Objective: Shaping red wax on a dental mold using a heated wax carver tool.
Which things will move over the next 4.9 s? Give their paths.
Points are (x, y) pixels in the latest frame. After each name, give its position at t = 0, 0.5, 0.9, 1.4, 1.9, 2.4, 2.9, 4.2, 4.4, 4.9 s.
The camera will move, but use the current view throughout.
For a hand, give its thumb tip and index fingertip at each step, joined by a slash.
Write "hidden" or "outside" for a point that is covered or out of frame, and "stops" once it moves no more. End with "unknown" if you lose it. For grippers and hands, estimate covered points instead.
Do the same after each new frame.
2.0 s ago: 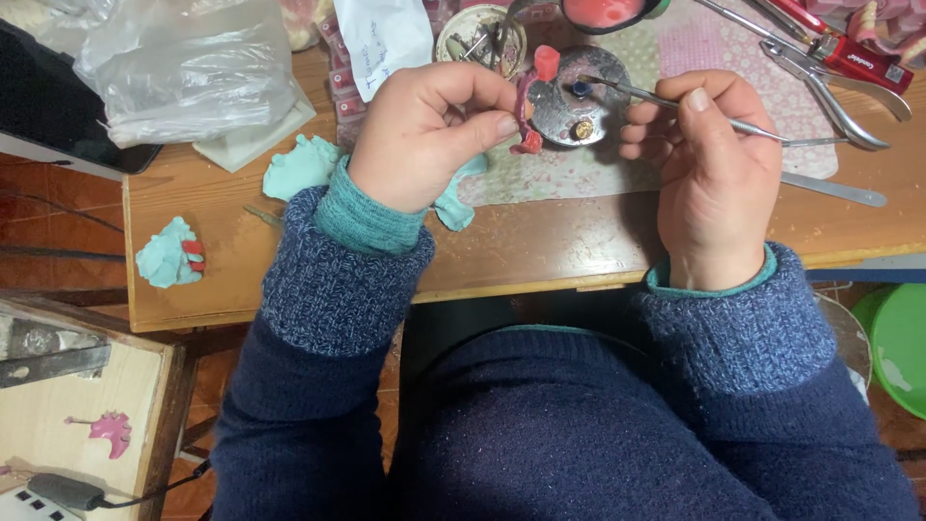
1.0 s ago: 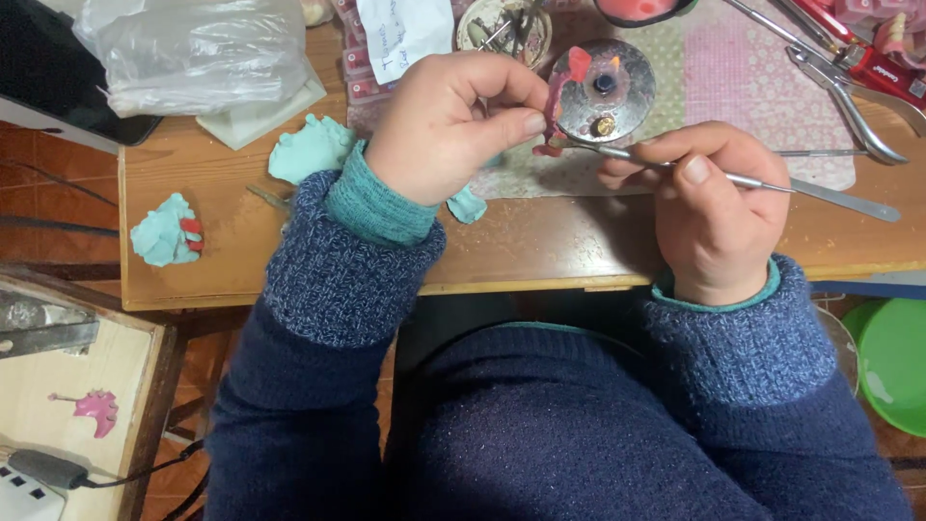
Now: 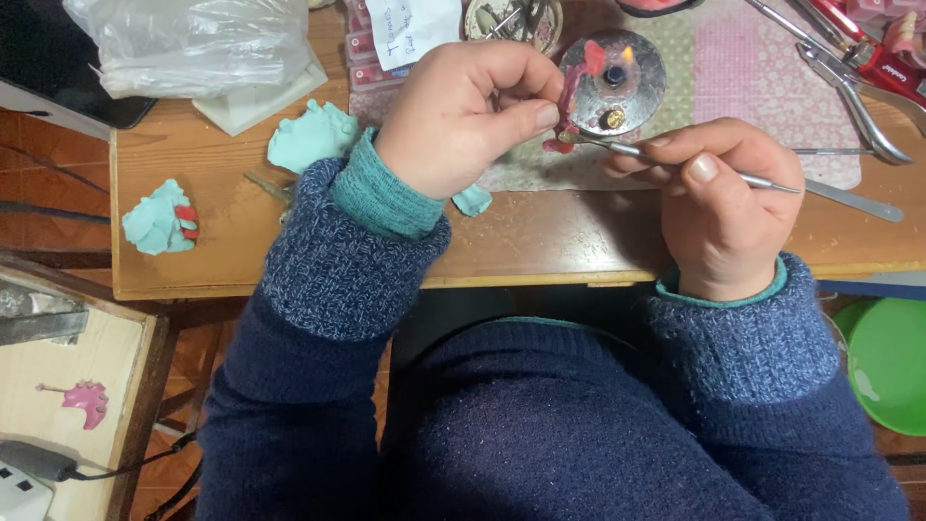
pink denture base with red wax blocks: (569, 95) (571, 96) (572, 97) (570, 99) (571, 101) (569, 95) (563, 81) (618, 91) (613, 107) (582, 112)
metal wax carver: (686, 165) (696, 158) (699, 160) (691, 170) (693, 161) (773, 110) (818, 18) (738, 87) (693, 125) (691, 159)
left hand: (552, 112)/(559, 99) (552, 111)/(561, 96) (552, 113)/(562, 98) (553, 115)/(562, 98) (551, 117)/(564, 99) (548, 111)/(561, 94) (547, 94)/(560, 85) (560, 131)/(576, 98) (559, 117)/(571, 90) (553, 93)/(555, 67)
right hand: (701, 159)/(665, 167) (716, 153)/(679, 157) (719, 154)/(680, 157) (718, 159)/(679, 167) (712, 156)/(671, 161) (789, 93)/(748, 92) (808, 16)/(788, 11) (655, 146)/(729, 100) (616, 160)/(673, 122) (653, 135)/(666, 113)

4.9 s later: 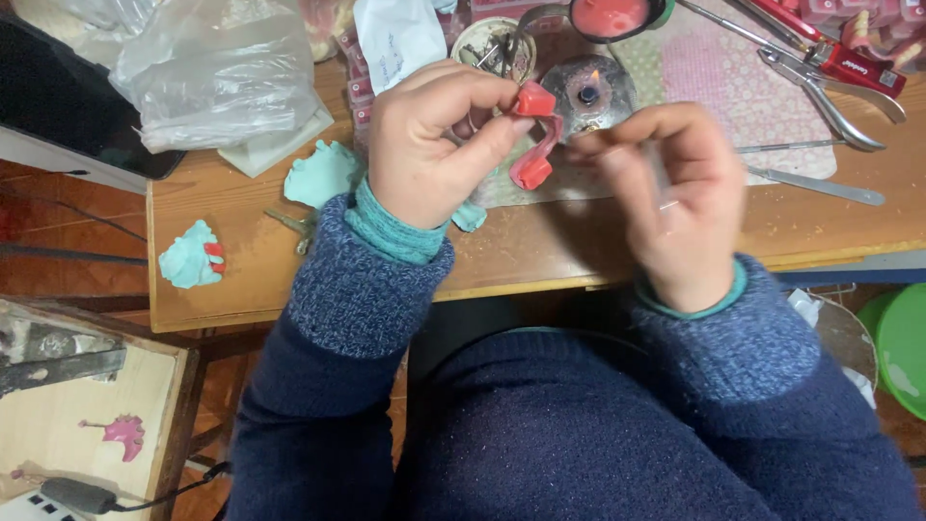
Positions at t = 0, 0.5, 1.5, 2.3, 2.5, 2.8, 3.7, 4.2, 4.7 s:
pink denture base with red wax blocks: (548, 137) (531, 158) (527, 168) (528, 172) (530, 173) (533, 175) (526, 170) stops
metal wax carver: (654, 171) (669, 124) (671, 127) (670, 129) (670, 129) (667, 136) (642, 184) (645, 178) (649, 192)
left hand: (522, 122)/(520, 101) (522, 146)/(516, 132) (516, 147)/(522, 134) (519, 151)/(523, 141) (520, 153)/(525, 142) (522, 158)/(527, 144) (518, 152)/(517, 145) stops
right hand: (617, 152)/(626, 132) (672, 116)/(649, 104) (684, 117)/(649, 114) (678, 118)/(647, 117) (679, 119)/(648, 117) (679, 130)/(651, 110) (659, 195)/(624, 172) (667, 189)/(632, 168) (668, 201)/(635, 178)

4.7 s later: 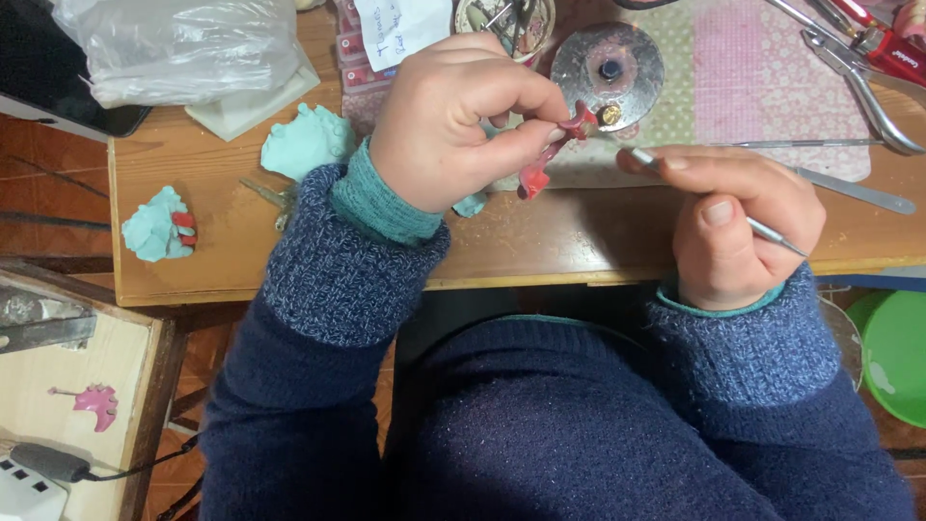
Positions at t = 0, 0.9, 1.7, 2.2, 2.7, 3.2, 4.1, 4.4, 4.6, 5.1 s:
pink denture base with red wax blocks: (551, 151) (553, 158) (550, 167) (554, 142) (568, 126) (601, 156) (555, 155) (553, 148) stops
metal wax carver: (694, 190) (691, 194) (707, 191) (821, 4) (784, 97) (724, 104) (727, 97) (725, 102) (721, 105) (716, 102)
left hand: (542, 129)/(548, 119) (545, 143)/(548, 133) (546, 143)/(555, 133) (543, 114)/(550, 98) (555, 99)/(560, 90) (553, 140)/(571, 101) (498, 143)/(524, 115) (495, 148)/(519, 116) (499, 151)/(516, 113) (503, 160)/(522, 117)
right hand: (718, 203)/(677, 170) (711, 194)/(672, 174) (728, 194)/(681, 176) (807, 5)/outside (763, 72)/(739, 47) (631, 141)/(696, 108) (735, 87)/(705, 67) (741, 86)/(699, 86) (740, 85)/(696, 89) (741, 86)/(692, 83)

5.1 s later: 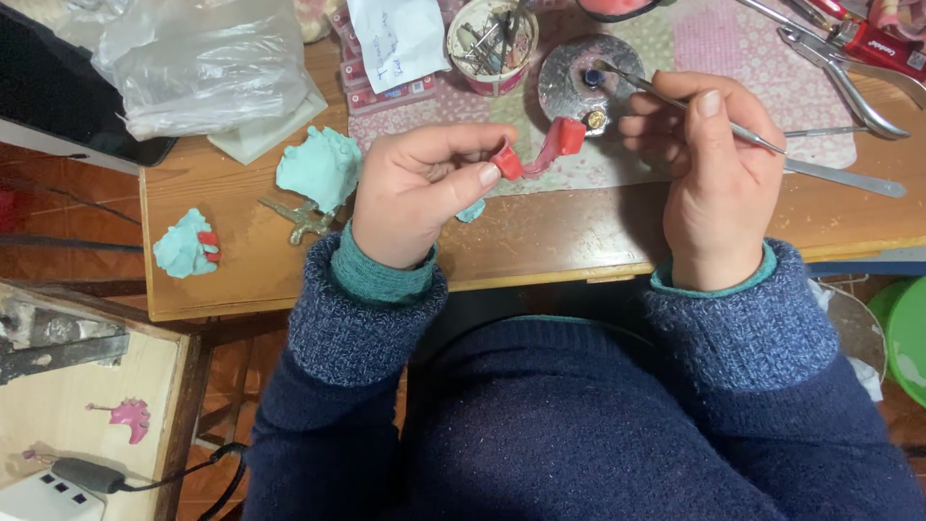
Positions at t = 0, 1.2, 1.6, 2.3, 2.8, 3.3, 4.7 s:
pink denture base with red wax blocks: (540, 159) (545, 165) (546, 165) (550, 172) (555, 181) (564, 199) (549, 169)
metal wax carver: (692, 109) (686, 111) (687, 110) (650, 164) (638, 163) (645, 160) (750, 29)
left hand: (490, 174)/(506, 132) (499, 183)/(515, 142) (500, 185)/(516, 144) (505, 190)/(521, 152) (506, 197)/(528, 162) (513, 204)/(540, 171) (499, 188)/(515, 155)
right hand: (712, 92)/(668, 91) (707, 102)/(668, 94) (708, 102)/(669, 93) (687, 160)/(653, 167) (665, 157)/(634, 171) (678, 145)/(646, 164) (761, 15)/(734, 25)

